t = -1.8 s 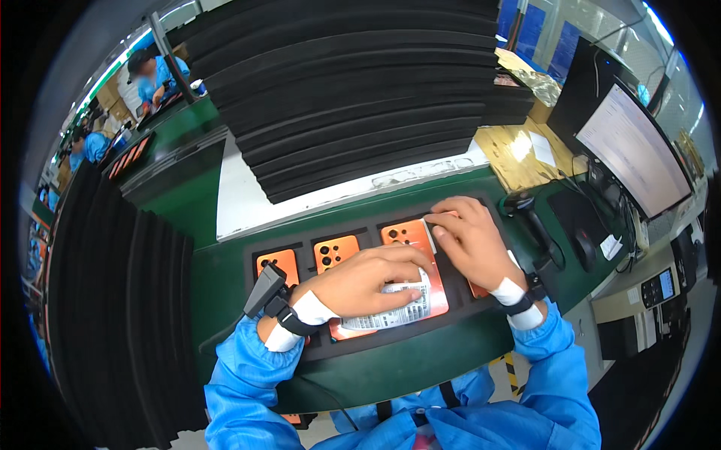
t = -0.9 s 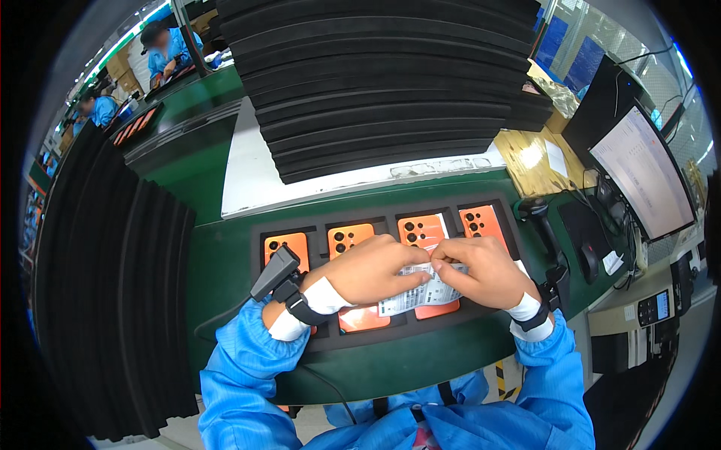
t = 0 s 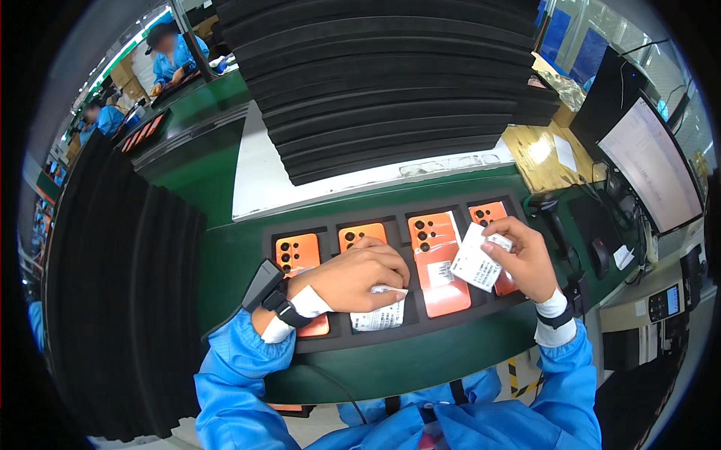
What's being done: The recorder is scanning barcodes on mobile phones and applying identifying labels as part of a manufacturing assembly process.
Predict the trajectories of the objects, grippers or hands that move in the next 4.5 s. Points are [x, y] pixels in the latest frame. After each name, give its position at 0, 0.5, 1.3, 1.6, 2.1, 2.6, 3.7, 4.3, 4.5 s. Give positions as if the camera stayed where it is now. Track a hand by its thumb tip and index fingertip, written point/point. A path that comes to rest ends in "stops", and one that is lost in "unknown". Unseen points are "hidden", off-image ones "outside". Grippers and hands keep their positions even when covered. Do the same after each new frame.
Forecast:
orange smartphone: [370, 272] [354, 264] [357, 267] [358, 266] stops
white barcode label: [480, 256] [380, 245] stops
white barcode label: [379, 309] [350, 317] [362, 315] stops
left hand: [401, 296]/[396, 292] [361, 303]/[351, 305] [375, 296]/[365, 300] stops
right hand: [485, 246]/[484, 228] [399, 266]/[390, 238] [617, 353]/[613, 352] unknown

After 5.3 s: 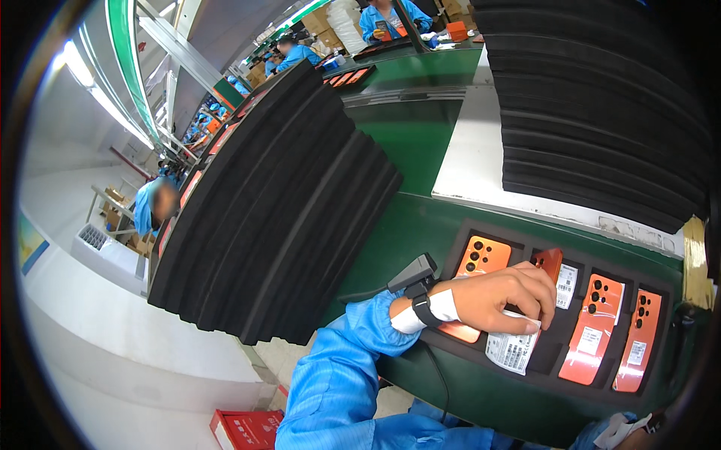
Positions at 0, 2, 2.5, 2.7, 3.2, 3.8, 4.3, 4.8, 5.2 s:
orange smartphone: [536, 298] [530, 307] [538, 314] stops
white barcode label: [513, 343] [507, 341] [513, 319] [531, 296] [543, 290] [545, 284] [544, 286] [541, 284] [518, 271]
left hand: [532, 332]/[524, 333] [531, 334]/[521, 332] [536, 313]/[525, 312] [524, 263]/[526, 255] [489, 274]/[503, 284] [487, 273]/[495, 282] [488, 274]/[491, 282] [485, 275]/[487, 282] [484, 260]/[478, 267]

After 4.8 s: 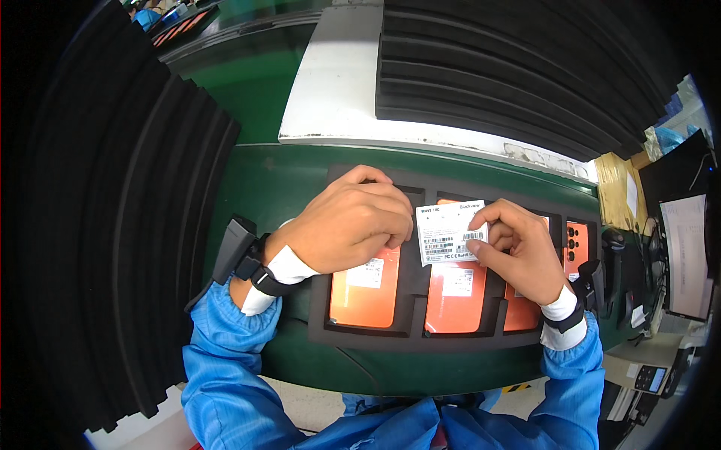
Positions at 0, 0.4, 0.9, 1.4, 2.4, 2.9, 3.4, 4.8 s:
black foam tray of phones: [479, 268] [479, 268] [479, 268] [484, 265] [495, 266] hidden hidden hidden
white barcode label: [488, 232] [488, 232] [488, 232] [488, 232] [507, 247] hidden hidden hidden
white barcode label: [452, 232] [422, 224] [405, 225] [413, 225] [416, 229] hidden hidden hidden
left hand: [376, 235]/[381, 244] [373, 221]/[369, 234] [372, 217]/[369, 231] [325, 253]/[322, 201] [314, 324]/[298, 258] unknown
right hand: [475, 248]/[477, 233] [444, 252]/[434, 221] [398, 259]/[403, 211] [592, 285]/[595, 269] [605, 314]/[604, 283] unknown

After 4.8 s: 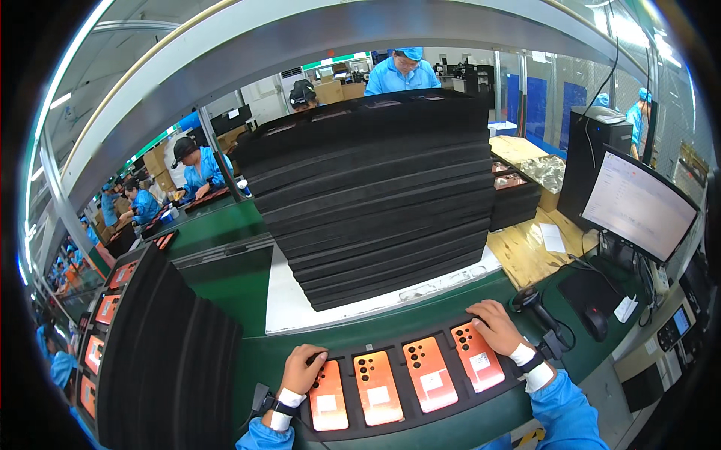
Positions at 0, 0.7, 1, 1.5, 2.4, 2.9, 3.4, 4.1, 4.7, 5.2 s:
black handheld barcode scanner: [537, 309] [533, 308] [519, 352] [463, 371] [394, 388] [381, 389] [356, 392] [530, 293] [525, 296] [520, 299]
left hand: [324, 356]/[324, 352] [322, 359]/[320, 351] [324, 360]/[321, 352] [328, 359]/[324, 352] [333, 357]/[328, 350] [336, 355]/[331, 347] [343, 356]/[338, 349] [338, 355]/[334, 349] stops
right hand: [475, 324]/[470, 310] [532, 325]/[540, 291] [522, 367]/[520, 329] [474, 388]/[467, 348] [411, 403]/[395, 363] [398, 402]/[381, 363] [376, 406]/[360, 367] [536, 306]/[536, 276] [497, 302]/[490, 286] [475, 323]/[470, 306]

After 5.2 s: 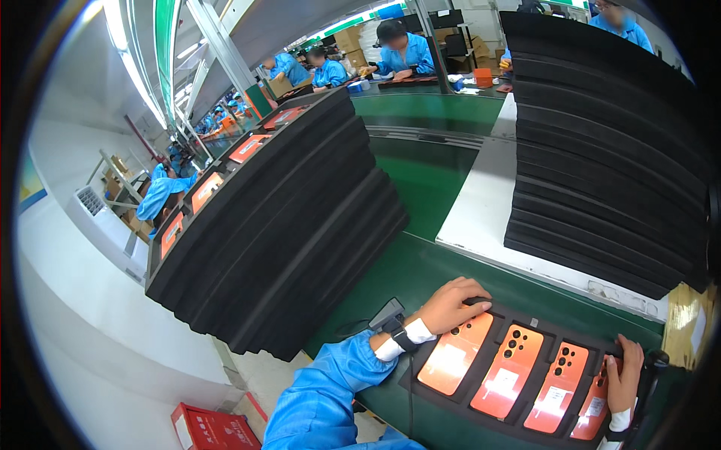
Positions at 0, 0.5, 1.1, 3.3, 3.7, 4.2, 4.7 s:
left hand: [487, 306]/[487, 299] [485, 306]/[487, 298] [484, 307]/[486, 298] [484, 307]/[486, 297] [484, 306]/[486, 297] [483, 308]/[486, 299] [455, 299]/[460, 290]
right hand: [613, 362]/[622, 342] [612, 365]/[619, 345] [611, 366]/[620, 345] [611, 367]/[620, 345] [611, 368]/[620, 345] [610, 368]/[620, 345] [594, 359]/[606, 337]

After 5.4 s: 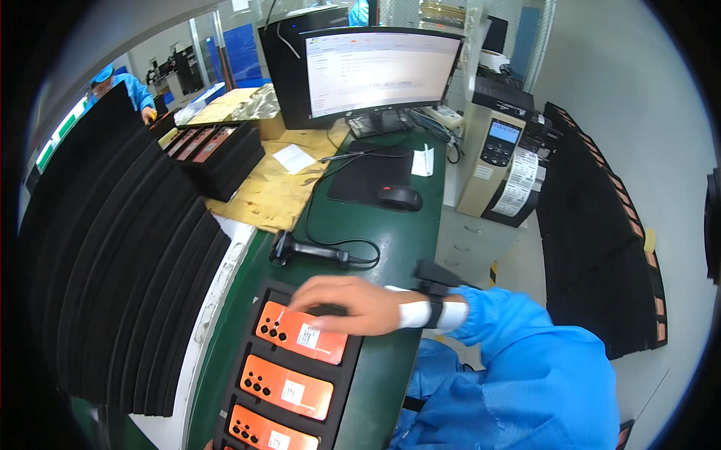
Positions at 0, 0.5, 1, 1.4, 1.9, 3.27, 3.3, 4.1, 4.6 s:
strip of white barcode labels: [517, 182] [518, 184] [530, 184] [470, 244] [344, 419] [307, 400] [307, 400] [333, 387] [305, 405]
white barcode label: hidden hidden hidden hidden hidden [344, 358] [345, 358] [346, 290] [311, 325]
orange smartphone: [301, 332] [301, 332] [301, 332] [301, 332] [301, 332] [301, 332] [301, 332] [327, 343] [318, 352]
left hand: outside/[217, 446] outside/[208, 437] outside/[209, 442] outside/[212, 442] [314, 444]/[311, 433] [322, 370]/[317, 371] [322, 370]/[318, 372] [366, 351]/[367, 346] [350, 381]/[347, 379]
right hand: [318, 323]/[298, 305] [532, 170]/[547, 162] [526, 171]/[527, 171] [476, 242]/[466, 235] [365, 412]/[350, 399] [325, 353]/[326, 350] [325, 353]/[326, 349] [350, 275]/[347, 271] [326, 314]/[317, 305]

